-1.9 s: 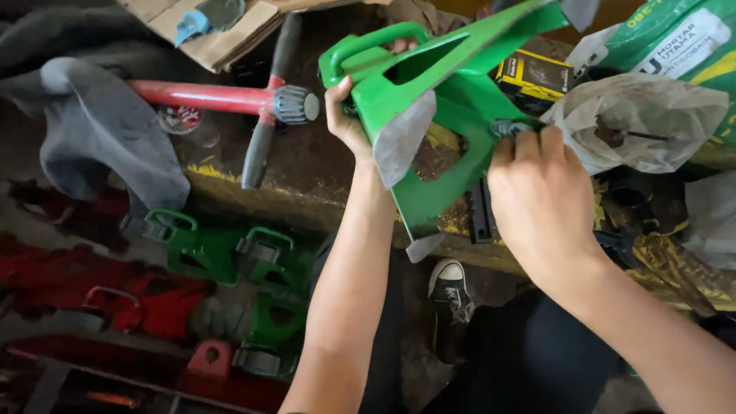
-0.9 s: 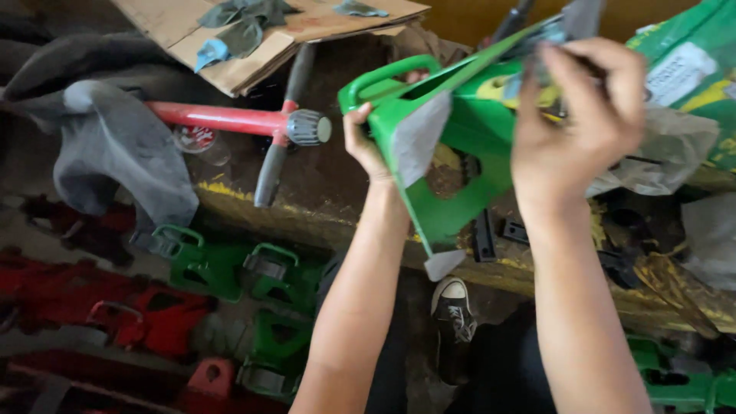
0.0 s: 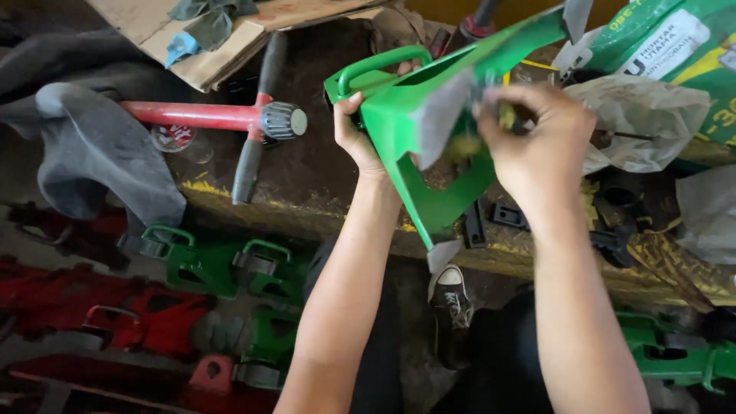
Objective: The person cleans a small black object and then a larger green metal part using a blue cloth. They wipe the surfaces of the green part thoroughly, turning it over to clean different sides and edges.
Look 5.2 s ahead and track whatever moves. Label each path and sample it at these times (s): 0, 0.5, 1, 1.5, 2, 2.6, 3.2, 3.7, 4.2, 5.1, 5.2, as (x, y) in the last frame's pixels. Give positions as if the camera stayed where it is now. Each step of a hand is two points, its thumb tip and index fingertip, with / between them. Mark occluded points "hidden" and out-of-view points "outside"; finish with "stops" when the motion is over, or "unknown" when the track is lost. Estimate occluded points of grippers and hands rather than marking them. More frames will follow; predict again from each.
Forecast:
green metal jack stand base: (431, 124) (437, 127) (441, 129) (453, 91) (447, 113) (471, 81) (418, 118) (409, 111) (433, 122) (416, 118) (412, 115)
blue and yellow cleaning cloth: (483, 115) (467, 122) (449, 130) (427, 140) (554, 62) (422, 134) (459, 94) (433, 139) (447, 136) (468, 131) (456, 128)
left hand: (352, 96)/(394, 60) (368, 101)/(408, 66) (373, 103)/(413, 74) (392, 109)/(415, 109) (394, 94)/(411, 94) (365, 116)/(388, 107) (359, 96)/(399, 54) (350, 97)/(386, 54) (371, 96)/(411, 62) (338, 101)/(371, 58) (342, 100)/(376, 58)
right hand: (480, 122)/(484, 102) (420, 107)/(416, 90) (416, 116)/(415, 114) (408, 131)/(400, 104) (542, 44)/(562, 37) (423, 102)/(435, 91) (439, 93)/(445, 72) (461, 161)/(427, 112) (431, 162)/(421, 125) (474, 162)/(464, 150) (469, 161)/(455, 142)

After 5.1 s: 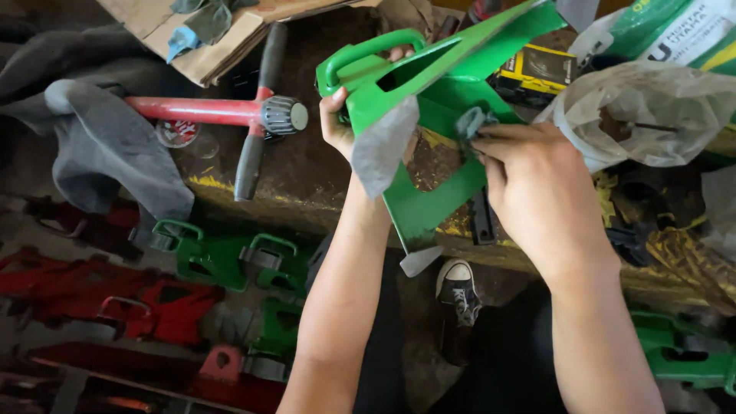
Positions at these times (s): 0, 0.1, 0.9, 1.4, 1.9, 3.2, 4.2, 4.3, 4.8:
green metal jack stand base: (420, 109) (415, 106) (446, 129) (453, 135) (447, 128) (410, 116) (420, 108) stops
blue and yellow cleaning cloth: (475, 124) (462, 121) hidden hidden hidden (481, 130) (461, 152) (458, 153) (461, 164)
left hand: (336, 92)/(372, 44) (339, 91)/(377, 44) (380, 90)/(424, 62) (387, 93)/(433, 63) (378, 90)/(430, 61) (330, 93)/(378, 54) (332, 88)/(377, 42) stops
right hand: (480, 158)/(470, 145) (475, 157)/(460, 136) (415, 124)/(407, 106) (414, 135)/(412, 97) (423, 150)/(421, 118) (484, 157)/(474, 130) (486, 184)/(482, 156) (487, 194)/(482, 158) (499, 180)/(476, 149)

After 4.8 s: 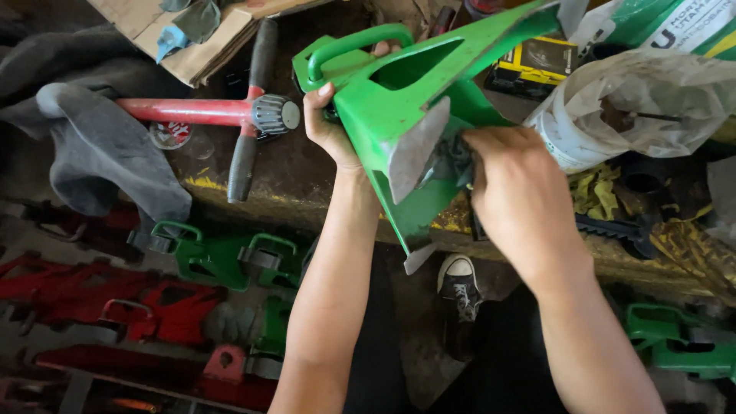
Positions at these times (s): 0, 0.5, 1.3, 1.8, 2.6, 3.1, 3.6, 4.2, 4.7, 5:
green metal jack stand base: (408, 106) (406, 110) (438, 138) (436, 138) (406, 110) (388, 131) (410, 147) (442, 174) (453, 171) (455, 159)
blue and yellow cleaning cloth: (451, 159) (393, 223) hidden hidden (535, 111) (498, 158) (516, 159) (534, 161) (507, 124) (504, 100)
left hand: (324, 87)/(366, 40) (325, 91)/(369, 47) (361, 96)/(415, 56) (360, 95)/(413, 64) (322, 86)/(364, 40) (309, 92)/(376, 52) (339, 106)/(384, 61) (400, 140)/(444, 85) (460, 165)/(468, 109) (470, 174)/(462, 110)
right hand: (489, 174)/(465, 144) (399, 239)/(379, 210) (403, 128)/(409, 99) (408, 139)/(413, 101) (541, 117)/(540, 85) (483, 164)/(479, 127) (534, 166)/(520, 140) (540, 167)/(530, 174) (511, 136)/(496, 116) (506, 111)/(488, 85)

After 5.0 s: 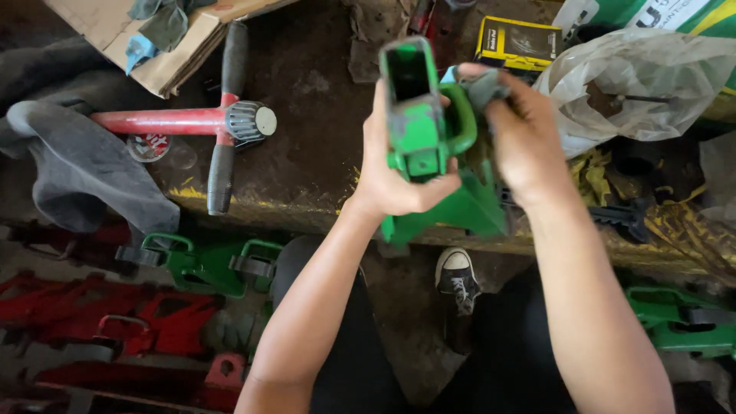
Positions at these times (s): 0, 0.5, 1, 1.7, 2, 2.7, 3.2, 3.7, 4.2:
green metal jack stand base: (431, 155) (412, 144) (400, 140) (402, 151) (398, 149) (387, 149) (399, 148) (411, 152) (395, 154)
blue and yellow cleaning cloth: (481, 87) (448, 90) (437, 97) (428, 103) (428, 119) (407, 94) (372, 81) (394, 102) (404, 81)
left hand: (449, 169)/(434, 102) (440, 159)/(402, 83) (424, 153)/(391, 92) (428, 160)/(395, 97) (426, 157)/(396, 102) (429, 144)/(397, 104) (435, 161)/(361, 97) (441, 168)/(392, 86) (437, 153)/(399, 90)
right hand: (484, 99)/(463, 73) (457, 122)/(439, 98) (428, 122)/(415, 99) (423, 127)/(417, 100) (429, 124)/(421, 108) (409, 102)/(417, 102) (413, 46)/(374, 70) (410, 60)/(380, 95) (407, 88)/(414, 71)

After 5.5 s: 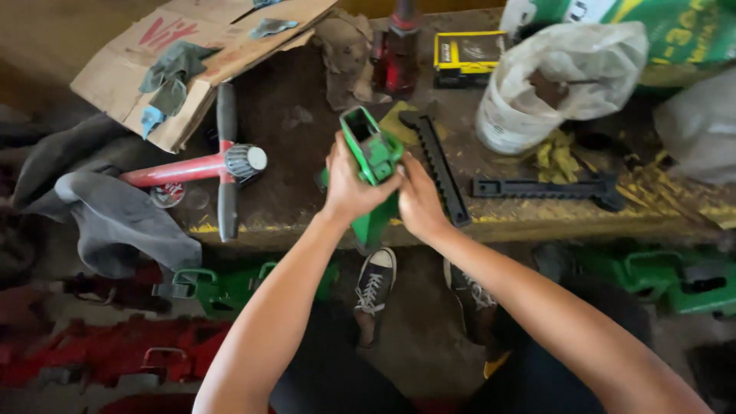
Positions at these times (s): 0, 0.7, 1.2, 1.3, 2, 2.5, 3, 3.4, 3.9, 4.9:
green metal jack stand base: (374, 170) (373, 154) (365, 148) (365, 147) (368, 143) (373, 146) (374, 148) (373, 146) stops
blue and yellow cleaning cloth: (400, 173) (402, 179) (399, 201) (402, 192) (414, 166) (408, 157) (408, 149) (408, 141) (396, 128) (362, 73)
left hand: (398, 168)/(361, 133) (389, 160)/(363, 108) (382, 152)/(358, 106) (383, 152)/(359, 106) (386, 152)/(356, 100) (389, 154)/(357, 101) (392, 156)/(360, 103) (387, 152)/(355, 93) (388, 157)/(351, 97) (388, 152)/(337, 75)
right hand: (405, 171)/(401, 155) (404, 181)/(409, 150) (407, 197)/(407, 165) (414, 183)/(412, 156) (414, 163)/(420, 152) (418, 165)/(414, 156) (386, 128)/(384, 112) (407, 118)/(394, 116) (381, 103)/(368, 112) (370, 98)/(356, 71)

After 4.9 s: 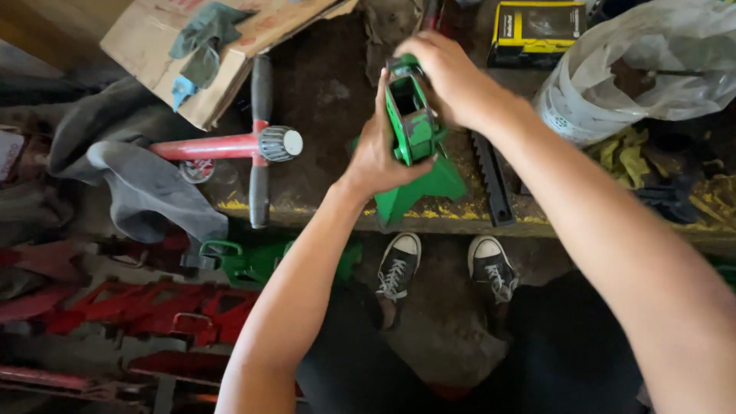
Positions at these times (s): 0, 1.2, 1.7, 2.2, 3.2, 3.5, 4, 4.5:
blue and yellow cleaning cloth: (408, 63) (444, 143) (449, 79) (382, 81) (465, 116) (458, 138) (446, 168) (449, 175)
left hand: (432, 158)/(379, 67) (430, 155)/(383, 76) (436, 154)/(390, 77) (436, 157)/(405, 95) (442, 153)/(395, 74) stops
right hand: (415, 92)/(401, 60) (438, 114)/(448, 148) (456, 93)/(453, 89) (375, 101)/(379, 89) (485, 104)/(471, 98) (459, 139)/(426, 119) (457, 188)/(454, 149) (458, 188)/(460, 158)

